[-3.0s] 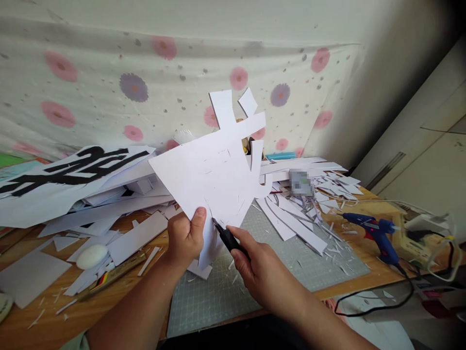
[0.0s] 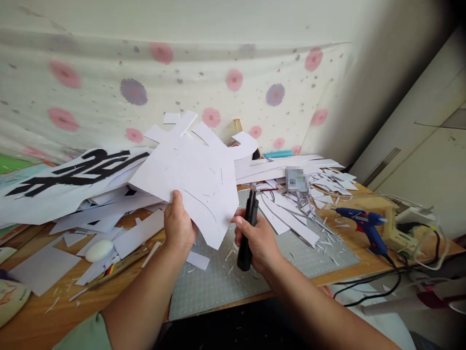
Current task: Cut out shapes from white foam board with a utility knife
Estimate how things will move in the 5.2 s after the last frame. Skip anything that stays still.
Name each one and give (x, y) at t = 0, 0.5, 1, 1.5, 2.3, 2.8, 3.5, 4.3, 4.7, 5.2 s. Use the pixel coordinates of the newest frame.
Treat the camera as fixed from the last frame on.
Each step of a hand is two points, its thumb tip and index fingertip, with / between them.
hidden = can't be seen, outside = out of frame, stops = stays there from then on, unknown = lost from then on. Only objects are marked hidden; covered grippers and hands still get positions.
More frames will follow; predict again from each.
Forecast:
large white foam board cutout: (193, 175) (195, 181) (203, 182) (207, 184) (193, 180) (161, 173) (201, 178) (204, 183) (201, 187) (204, 186)
black utility knife: (248, 228) (242, 227) (245, 228) (251, 229) (251, 229) (266, 221) (237, 213) (240, 215) (234, 216) (240, 212)
left hand: (176, 189)/(188, 187) (210, 198)/(204, 187) (210, 196)/(208, 188) (211, 198)/(211, 195) (209, 196)/(201, 186) (190, 189)/(177, 177) (207, 186)/(209, 187) (203, 195)/(207, 194) (207, 201)/(209, 193) (208, 200)/(207, 197)
right hand: (234, 219)/(237, 219) (228, 227)/(234, 230) (224, 238)/(228, 231) (224, 238)/(229, 239) (228, 229)/(233, 234) (250, 221)/(251, 221) (236, 228)/(229, 209) (235, 229)/(233, 212) (227, 233)/(231, 209) (236, 226)/(235, 209)

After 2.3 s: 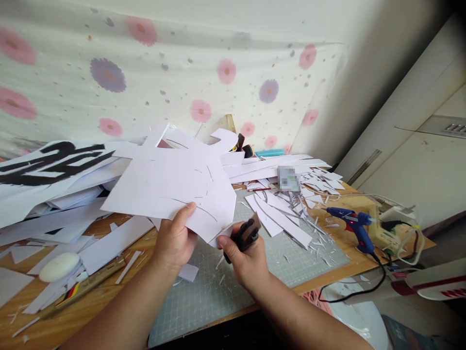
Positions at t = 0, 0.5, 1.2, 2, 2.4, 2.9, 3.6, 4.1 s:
large white foam board cutout: (178, 181) (137, 172) (188, 178) (192, 184) (188, 189) (191, 188) (191, 186) (197, 186)
black utility knife: (245, 235) (261, 226) (231, 221) (233, 221) (226, 221) (233, 218) (234, 217) (246, 207)
left hand: (197, 199)/(189, 187) (174, 191)/(158, 177) (194, 188)/(197, 189) (191, 197)/(195, 197) (195, 204)/(197, 196) (197, 203)/(195, 201) (199, 201)/(194, 200) (206, 202)/(193, 212)
right hand: (219, 237)/(225, 241) (244, 227)/(244, 226) (230, 241)/(221, 216) (228, 240)/(225, 217) (218, 243)/(222, 213) (229, 236)/(228, 214) (227, 235)/(227, 213) (237, 223)/(235, 206)

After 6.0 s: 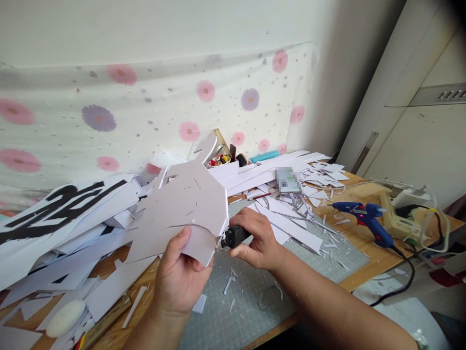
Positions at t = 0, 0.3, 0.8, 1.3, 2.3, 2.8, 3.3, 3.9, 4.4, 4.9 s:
large white foam board cutout: (183, 209) (184, 208) (177, 204) (168, 196) (166, 199) (177, 195) (178, 194) (194, 217) (214, 260) (224, 274)
black utility knife: (234, 236) (240, 229) (258, 197) (252, 217) (243, 228) (245, 224) (246, 223) (289, 220) (314, 242) (306, 232)
left hand: (196, 229)/(187, 245) (195, 229)/(188, 245) (196, 229)/(187, 225) (208, 228)/(200, 212) (172, 215)/(168, 208) (188, 214)/(185, 205) (189, 214)/(185, 206) (182, 215)/(178, 209) (198, 251)/(196, 249) (196, 255)/(184, 237)
right hand: (227, 258)/(226, 232) (231, 248)/(230, 226) (252, 202)/(247, 205) (236, 217)/(236, 213) (222, 231)/(234, 235) (226, 225)/(234, 229) (226, 225)/(234, 229) (271, 211)/(274, 216) (293, 241)/(292, 235) (296, 236)/(295, 229)

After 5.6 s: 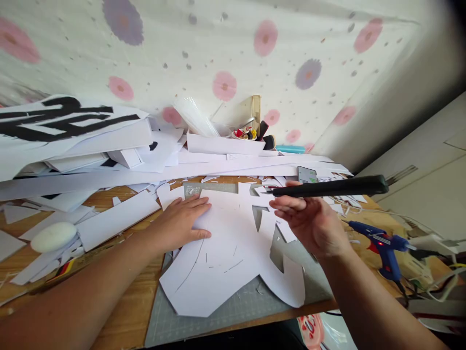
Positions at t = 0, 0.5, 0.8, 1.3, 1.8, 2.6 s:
black utility knife: (328, 188) (249, 193) (249, 199) (248, 199) (248, 201) (251, 203)
right hand: (320, 211)/(290, 186) (230, 201)/(227, 195) (228, 210)/(224, 199) (224, 210)/(222, 203) (224, 212)/(221, 206) (229, 215)/(223, 209)

